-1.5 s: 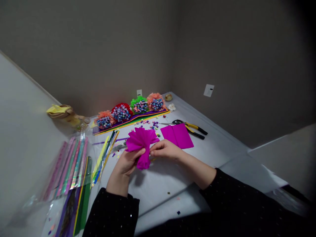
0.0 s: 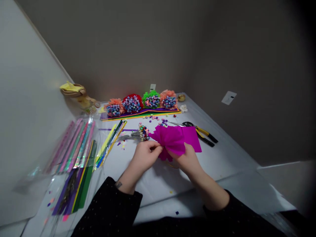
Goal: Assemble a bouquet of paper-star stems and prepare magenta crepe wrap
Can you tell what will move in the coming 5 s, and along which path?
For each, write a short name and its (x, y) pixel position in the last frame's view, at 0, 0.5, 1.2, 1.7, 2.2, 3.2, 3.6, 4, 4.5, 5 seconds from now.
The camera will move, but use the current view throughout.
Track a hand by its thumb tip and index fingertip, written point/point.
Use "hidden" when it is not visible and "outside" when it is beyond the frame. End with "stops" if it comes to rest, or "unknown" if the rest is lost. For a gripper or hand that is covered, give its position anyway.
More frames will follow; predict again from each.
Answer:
gathered magenta crepe paper: (168, 142) (168, 141) (160, 141) (161, 143) (160, 142) (149, 135) (151, 135) (149, 135) (145, 133) (148, 135)
white tape roll: (169, 167) hidden hidden hidden hidden (171, 150) (167, 145) (161, 144) (156, 145) (156, 146)
left hand: (161, 148)/(164, 152) (165, 149)/(162, 154) (166, 150)/(165, 148) (168, 151)/(164, 148) (167, 150)/(163, 149) (159, 140)/(154, 136) (161, 140)/(156, 139) (159, 139)/(155, 138) (156, 137)/(150, 137) (158, 140)/(152, 140)
right hand: (166, 147)/(166, 148) (164, 148)/(163, 139) (167, 148)/(168, 153) (169, 147)/(168, 151) (167, 148)/(167, 152) (175, 138)/(175, 138) (183, 148)/(172, 142) (169, 142)/(167, 137) (164, 137)/(160, 134) (165, 142)/(157, 138)

